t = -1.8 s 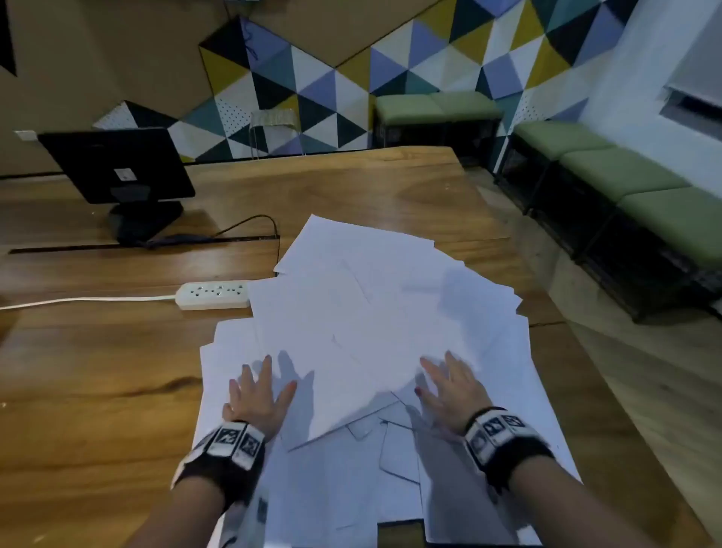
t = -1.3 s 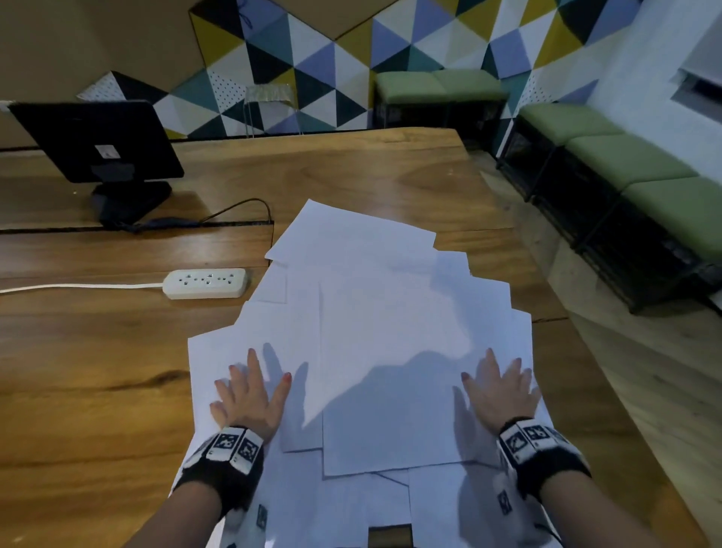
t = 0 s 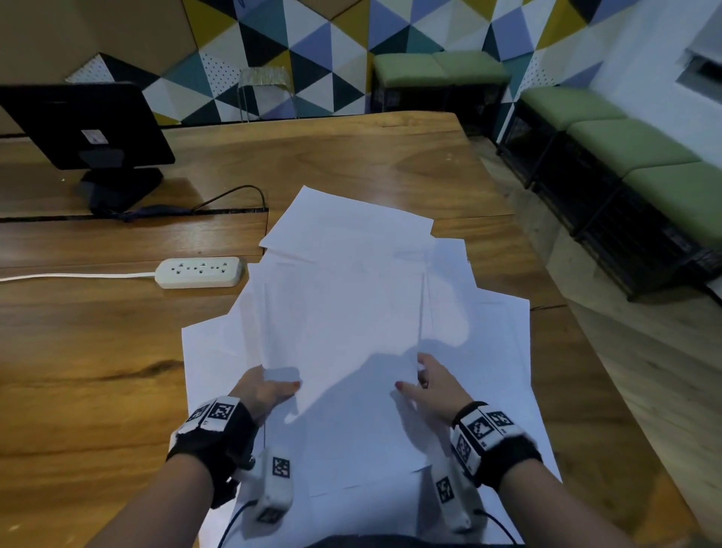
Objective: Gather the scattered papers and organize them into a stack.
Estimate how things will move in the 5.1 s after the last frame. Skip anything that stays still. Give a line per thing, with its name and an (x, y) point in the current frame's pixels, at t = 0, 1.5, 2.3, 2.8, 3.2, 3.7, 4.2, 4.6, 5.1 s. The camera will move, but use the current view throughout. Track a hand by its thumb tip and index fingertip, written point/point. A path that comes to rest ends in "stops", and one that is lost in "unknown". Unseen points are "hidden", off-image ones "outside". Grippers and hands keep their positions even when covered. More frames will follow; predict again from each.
white paper sheets: (350, 367) (381, 378) (352, 379) (337, 374) (337, 373) (339, 373) (340, 378) (343, 376) (369, 376)
left hand: (303, 389)/(296, 374) (335, 350)/(301, 330) (304, 373)/(293, 354) (287, 373)/(276, 357) (282, 379)/(274, 364) (287, 379)/(281, 363) (283, 379)/(277, 367) (285, 375)/(277, 362) (320, 367)/(307, 351)
right hand: (400, 381)/(414, 355) (425, 390)/(437, 400) (442, 362)/(442, 354) (421, 306)/(400, 280) (430, 318)/(425, 317) (425, 298)/(447, 262) (432, 307)/(455, 276) (442, 307)/(453, 299) (412, 353)/(421, 352)

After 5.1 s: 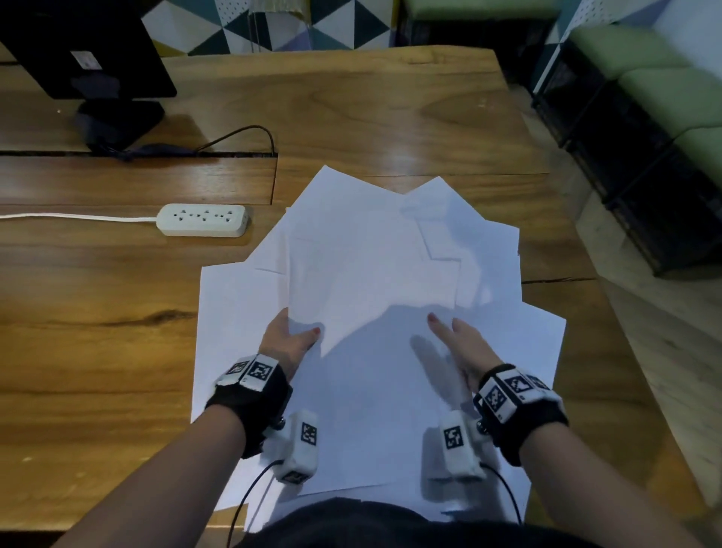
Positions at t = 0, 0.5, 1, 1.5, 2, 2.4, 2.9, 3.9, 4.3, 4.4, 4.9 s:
white paper sheets: (378, 339) (384, 342) (379, 340) (390, 329) (384, 331) (384, 325) (387, 311) (388, 343) stops
left hand: (327, 328)/(314, 310) (251, 327)/(200, 313) (247, 345)/(227, 313) (248, 281)/(269, 254) (268, 282)/(267, 273) (282, 295)/(292, 303) (265, 289)/(270, 301) (310, 339)/(321, 318) (333, 348)/(338, 327) (335, 345)/(342, 326) (290, 318)/(276, 290)
right hand: (426, 319)/(434, 318) (433, 346)/(437, 330) (428, 347)/(434, 330) (450, 331)/(454, 325) (460, 333)/(472, 321) (466, 320)/(467, 312) (471, 302)/(468, 295) (490, 343)/(507, 337) (436, 337)/(455, 334) (440, 349)/(449, 338) (449, 351)/(455, 336)

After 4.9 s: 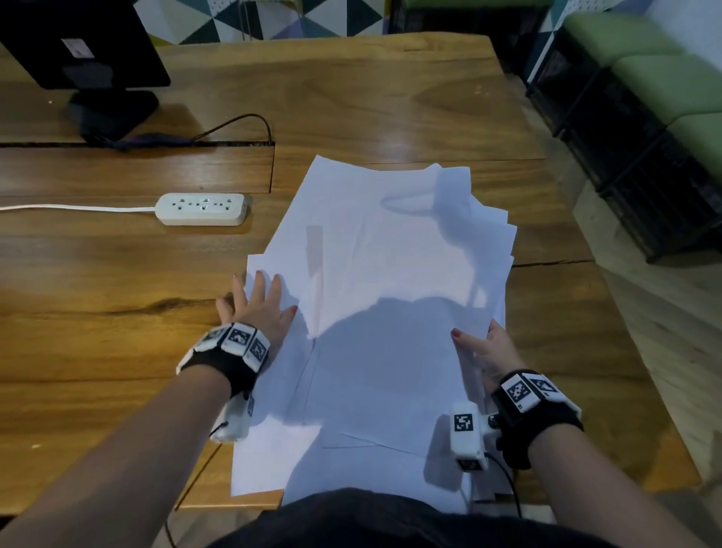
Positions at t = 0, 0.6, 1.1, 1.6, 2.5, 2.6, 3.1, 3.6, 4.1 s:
white paper sheets: (389, 328) (386, 330) (378, 333) (366, 328) (394, 334) (393, 333) (373, 330) (357, 329) (354, 327)
left hand: (292, 304)/(278, 277) (302, 304)/(265, 288) (331, 325)/(324, 308) (305, 328)/(309, 306) (332, 319)/(312, 299) (332, 320)/(313, 296) (331, 327)/(328, 309) (297, 326)/(295, 306) (294, 326)/(293, 306)
right hand: (450, 333)/(455, 319) (450, 332)/(453, 317) (414, 328)/(419, 311) (472, 302)/(508, 298) (445, 334)/(449, 320) (443, 335)/(449, 319) (420, 317)/(419, 308) (441, 292)/(427, 267) (461, 296)/(466, 292)

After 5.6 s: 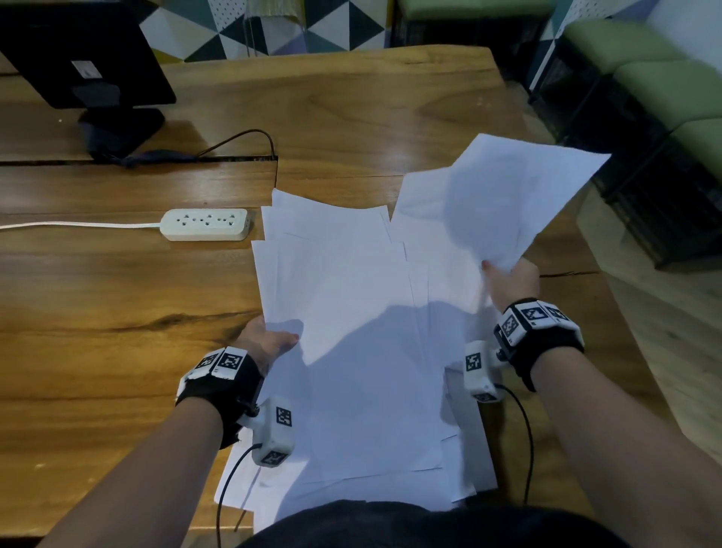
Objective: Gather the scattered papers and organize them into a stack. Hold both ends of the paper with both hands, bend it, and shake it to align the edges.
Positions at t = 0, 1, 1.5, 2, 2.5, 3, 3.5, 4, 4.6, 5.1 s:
white paper sheets: (359, 345) (361, 346) (381, 262) (399, 169) (387, 203) (388, 222) (393, 232) (401, 253) (404, 241) (404, 247)
left hand: (297, 342)/(292, 328) (317, 345)/(310, 317) (325, 266)/(326, 242) (312, 211)/(295, 182) (321, 226)/(302, 202) (319, 210)/(297, 168) (327, 208)/(247, 131) (321, 170)/(291, 98) (329, 227)/(307, 187) (342, 255)/(313, 217)
right hand: (488, 261)/(494, 259) (412, 330)/(443, 315) (444, 277)/(450, 254) (459, 226)/(479, 203) (444, 235)/(467, 219) (472, 225)/(495, 189) (494, 211)/(615, 138) (502, 184)/(529, 117) (462, 239)/(481, 225) (451, 259)/(476, 245)

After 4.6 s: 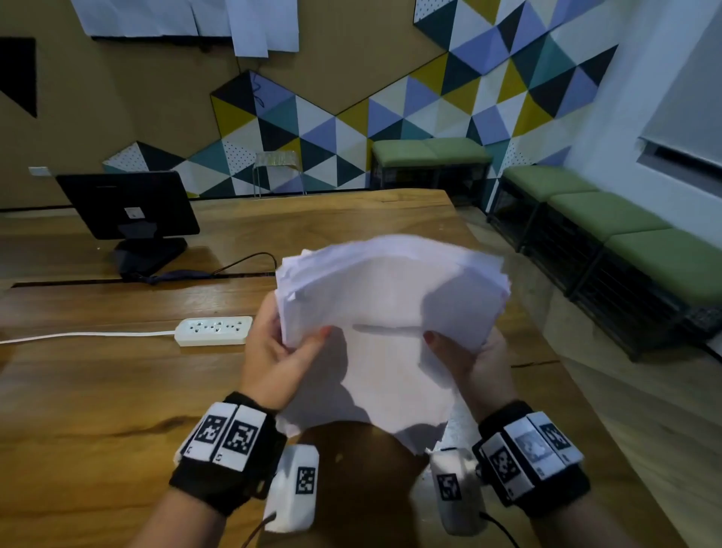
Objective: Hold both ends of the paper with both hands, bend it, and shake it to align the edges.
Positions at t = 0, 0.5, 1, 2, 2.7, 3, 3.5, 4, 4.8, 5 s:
white paper sheets: (384, 337) (383, 341) (384, 346) (379, 339) (380, 343) (361, 324) (370, 370) (372, 361) (369, 376) (367, 379)
left hand: (329, 328)/(314, 301) (338, 347)/(317, 321) (326, 326)/(267, 255) (330, 346)/(312, 311) (327, 358)/(325, 355) (322, 350)/(327, 367) (285, 367)/(280, 352) (280, 376)/(280, 365) (241, 322)/(249, 326) (245, 329)/(245, 324)
right hand: (426, 334)/(437, 323) (421, 350)/(436, 338) (436, 326)/(519, 253) (417, 347)/(433, 338) (418, 364)/(432, 346) (436, 384)/(434, 371) (458, 376)/(465, 372) (455, 385)/(462, 377) (501, 315)/(492, 333) (494, 333)/(486, 339)

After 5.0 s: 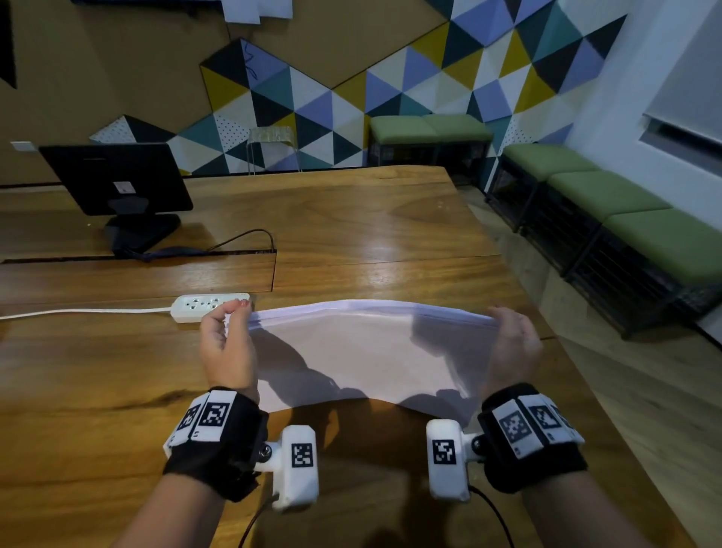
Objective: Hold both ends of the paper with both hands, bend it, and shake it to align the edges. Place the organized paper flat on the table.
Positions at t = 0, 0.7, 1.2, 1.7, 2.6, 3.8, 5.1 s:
white paper sheets: (367, 353) (367, 346) (371, 341) (379, 341) (390, 294) (372, 328) (375, 331)
left hand: (243, 303)/(242, 298) (267, 307)/(257, 293) (284, 354)/(281, 339) (292, 372)/(289, 363) (308, 355)/(306, 325) (309, 306)/(233, 239) (318, 357)/(308, 378)
right hand: (494, 307)/(486, 313) (481, 310)/(489, 300) (455, 347)/(461, 328) (449, 361)/(457, 352) (435, 322)/(440, 298) (439, 307)/(526, 246) (413, 362)/(435, 370)

